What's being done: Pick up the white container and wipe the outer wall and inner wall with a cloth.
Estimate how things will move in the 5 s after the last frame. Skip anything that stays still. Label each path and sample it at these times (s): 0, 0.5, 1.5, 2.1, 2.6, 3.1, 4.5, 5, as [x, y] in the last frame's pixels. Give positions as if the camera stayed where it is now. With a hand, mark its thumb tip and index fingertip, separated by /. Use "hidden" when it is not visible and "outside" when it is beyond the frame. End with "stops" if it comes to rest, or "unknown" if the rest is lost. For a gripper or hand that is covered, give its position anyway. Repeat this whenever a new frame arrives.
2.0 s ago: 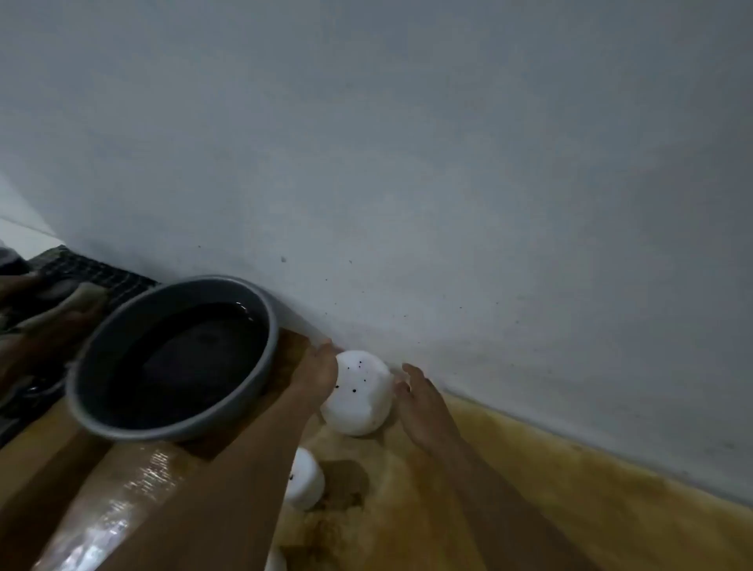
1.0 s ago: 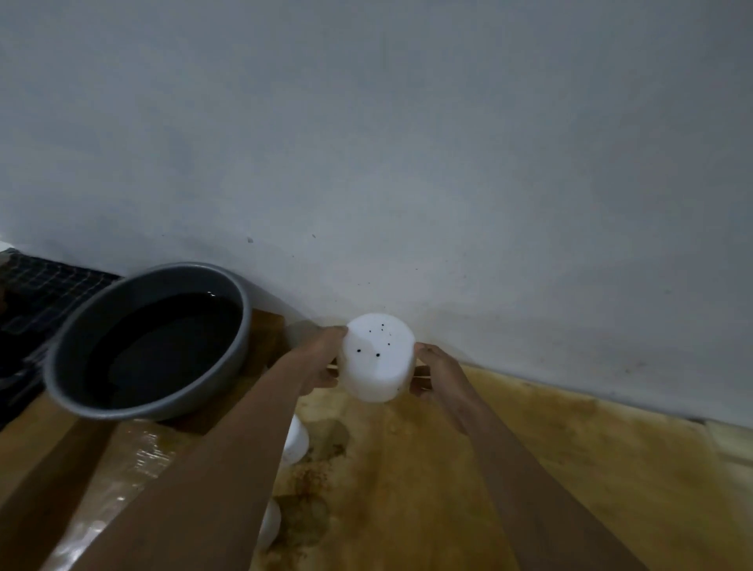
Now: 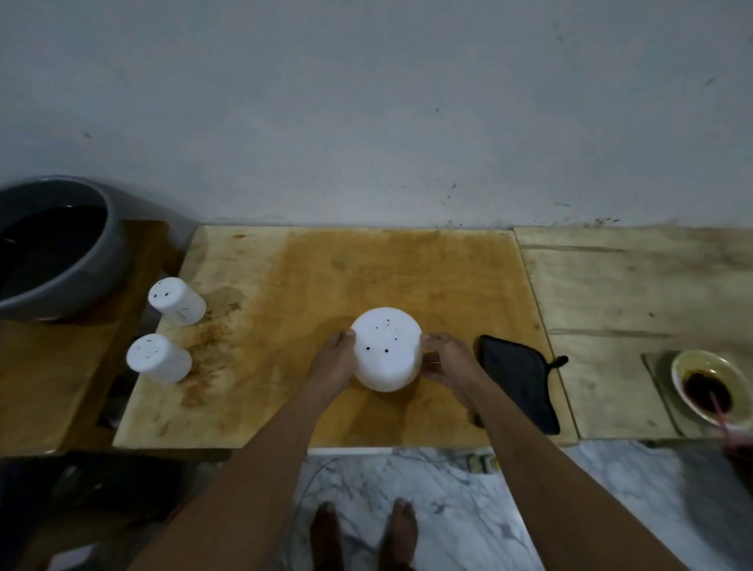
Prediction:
white plastic container cover: [386, 348] [390, 362] [384, 352] [407, 305] [381, 253] [386, 198] [410, 74] [367, 35]
black cloth: [518, 381] [518, 381] [503, 390] [454, 259] [453, 212] [467, 185] [508, 123] [479, 114]
left hand: [349, 328]/[346, 328] [409, 405]/[363, 343] [409, 388]/[351, 336] [433, 326]/[370, 280] [400, 256]/[371, 223] [399, 211]/[378, 180] [357, 79]/[381, 103] [314, 40]/[364, 61]
right hand: [421, 335]/[419, 337] [432, 357]/[422, 358] [508, 379]/[516, 371] [473, 282]/[479, 261] [470, 235]/[473, 150] [500, 219]/[522, 96] outside outside

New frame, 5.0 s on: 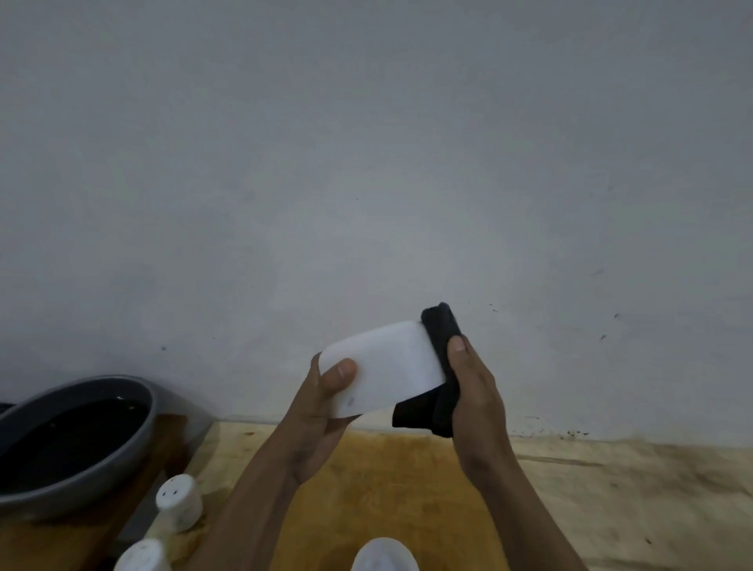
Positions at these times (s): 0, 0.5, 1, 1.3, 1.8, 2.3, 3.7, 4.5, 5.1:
white plastic container cover: [382, 369] [368, 372] [364, 392] [372, 386] [359, 440] [388, 405] [432, 370] [416, 370] [428, 373]
black cloth: [439, 372] [427, 373] [429, 387] [439, 402] [431, 436] [456, 418] [502, 387] [485, 385] [500, 382]
left hand: [365, 377]/[377, 351] [341, 378]/[364, 349] [346, 385]/[354, 349] [311, 360]/[342, 344] [292, 453]/[357, 399] [388, 405]/[377, 365] [424, 359]/[397, 347] [433, 381]/[389, 320] [448, 399]/[398, 325]
right hand: [453, 337]/[428, 321] [435, 346]/[409, 320] [429, 373]/[416, 336] [453, 376]/[434, 349] [446, 392]/[411, 387] [460, 401]/[452, 363] [510, 357]/[492, 334] [487, 374]/[478, 333] [503, 367]/[489, 335]

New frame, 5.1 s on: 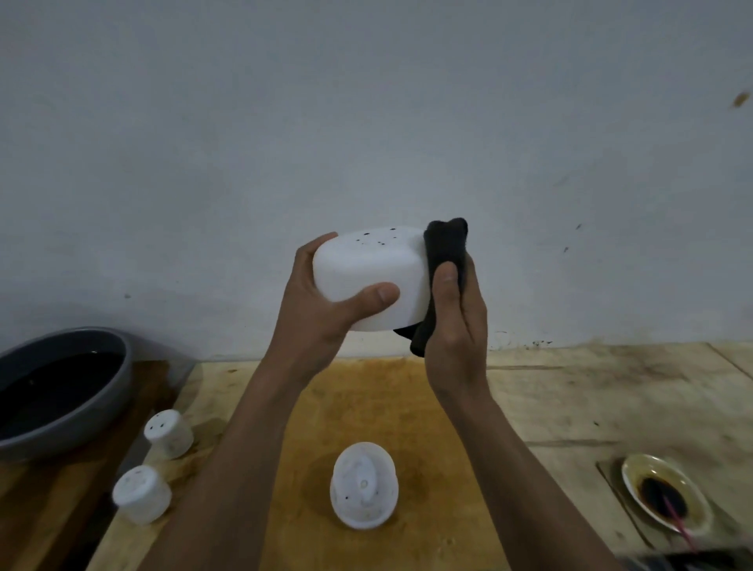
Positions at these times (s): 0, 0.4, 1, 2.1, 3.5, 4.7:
white plastic container cover: [372, 278] [379, 263] [369, 254] [370, 207] [360, 292] [354, 282]
black cloth: [440, 278] [447, 266] [438, 266] [434, 222] [381, 242] [384, 288]
left hand: [388, 296]/[343, 235] [373, 268]/[353, 229] [373, 258]/[348, 222] [368, 205]/[353, 184] [326, 239]/[351, 250] [328, 249]/[356, 261]
right hand: [442, 262]/[429, 232] [449, 248]/[434, 222] [442, 244]/[427, 216] [442, 192]/[425, 169] [389, 236]/[370, 246] [381, 322]/[369, 271]

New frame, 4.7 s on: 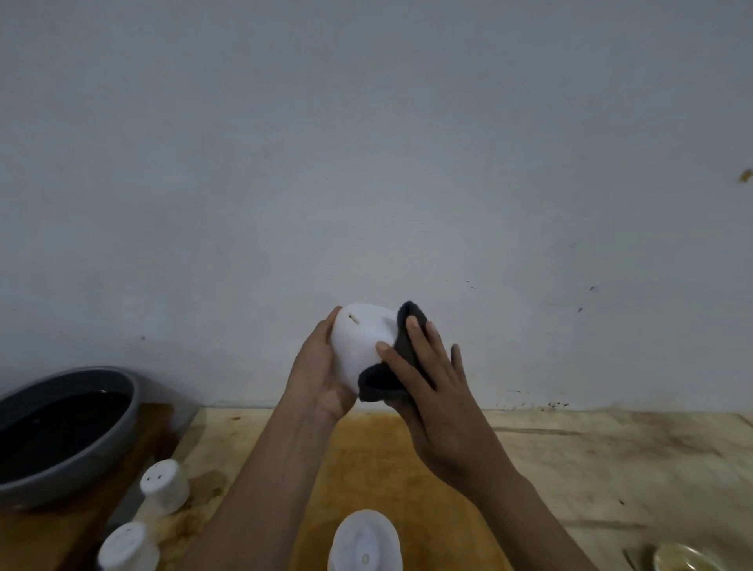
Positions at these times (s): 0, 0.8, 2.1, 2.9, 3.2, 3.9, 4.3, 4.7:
white plastic container cover: [366, 344] [400, 365] [364, 325] [353, 328] [356, 333] [355, 323] [361, 326] [362, 339]
black cloth: [397, 357] [439, 304] [363, 396] [374, 407] [386, 391] [379, 395] [389, 385] [384, 409]
left hand: [343, 311]/[369, 322] [369, 321]/[401, 338] [338, 314]/[380, 321] [337, 314]/[373, 302] [320, 285]/[376, 307] [329, 318]/[373, 308] [311, 265]/[381, 295] [348, 294]/[383, 309]
right hand: [392, 391]/[382, 339] [437, 325]/[422, 291] [364, 424]/[358, 384] [380, 427]/[355, 378] [386, 408]/[362, 376] [382, 417]/[355, 368] [392, 395]/[369, 365] [388, 415]/[365, 385]

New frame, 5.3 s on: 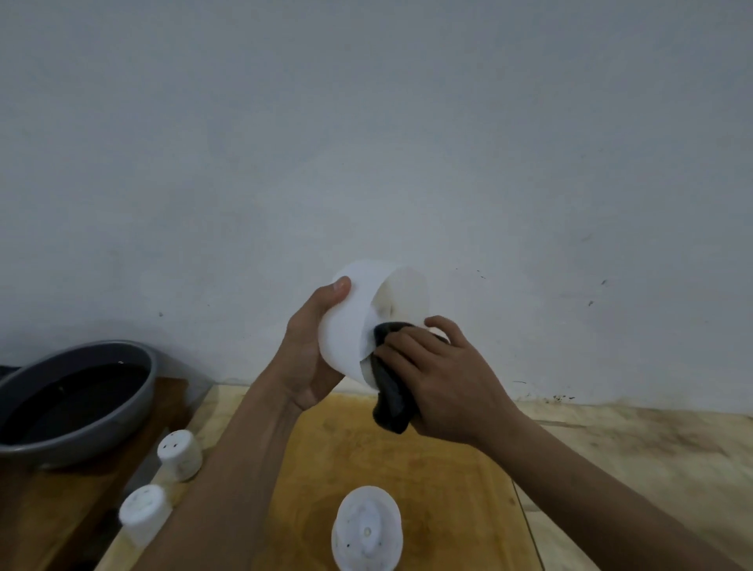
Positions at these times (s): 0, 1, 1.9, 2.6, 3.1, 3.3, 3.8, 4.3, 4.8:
white plastic container cover: [372, 320] [369, 297] [369, 299] [362, 358] [344, 346] [343, 344] [328, 337] [321, 329] [337, 330]
black cloth: [394, 379] [379, 385] [383, 379] [410, 372] [339, 364] [334, 351] [323, 343] [333, 369] [349, 356]
left hand: [360, 283]/[388, 287] [357, 269]/[388, 275] [342, 279]/[373, 284] [322, 321]/[373, 328] [307, 320]/[357, 327] [304, 311]/[352, 318] [290, 306]/[340, 315] [305, 304]/[350, 308] [323, 302]/[361, 307]
right hand: [395, 393]/[383, 353] [378, 408]/[362, 355] [388, 390]/[366, 339] [414, 369]/[397, 350] [354, 379]/[320, 340] [337, 369]/[328, 311] [332, 355]/[319, 313] [348, 373]/[332, 359] [364, 364]/[349, 338]

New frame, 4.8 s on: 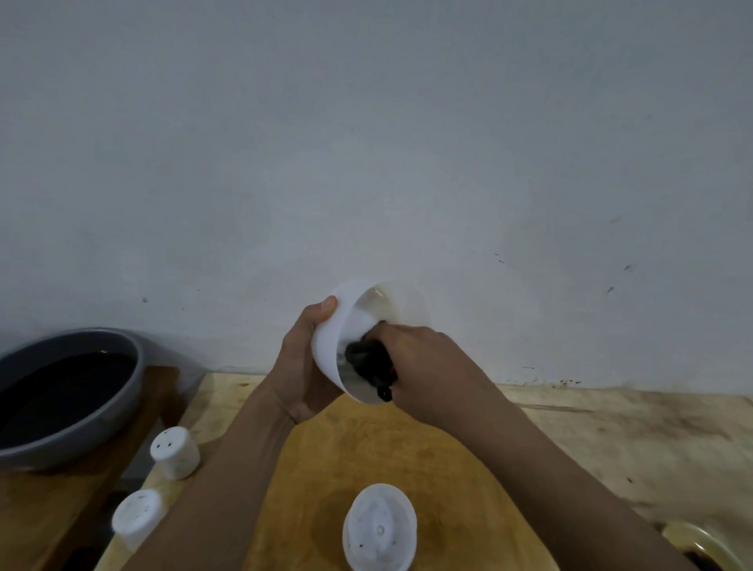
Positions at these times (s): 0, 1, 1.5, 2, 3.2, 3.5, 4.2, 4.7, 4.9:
white plastic container cover: [364, 338] [368, 315] [414, 341] [434, 422] [483, 557] [470, 553] [467, 546] stops
black cloth: [372, 363] [378, 393] [492, 356] [516, 439] [534, 531] [530, 539] [522, 549] [521, 543] [524, 540]
left hand: [349, 308]/[387, 308] [325, 287]/[376, 295] [357, 314]/[393, 332] [424, 408]/[418, 411] [484, 544]/outside [469, 538]/outside outside/[349, 567] [421, 543]/[346, 518] [421, 541]/[347, 515]
right hand: [389, 372]/[371, 341] [391, 419]/[368, 362] [462, 363]/[458, 355] [497, 431]/[487, 422] [542, 544]/[541, 522] [543, 553]/[528, 524] outside/[528, 527] [544, 565]/[524, 524] [547, 558]/[524, 522]

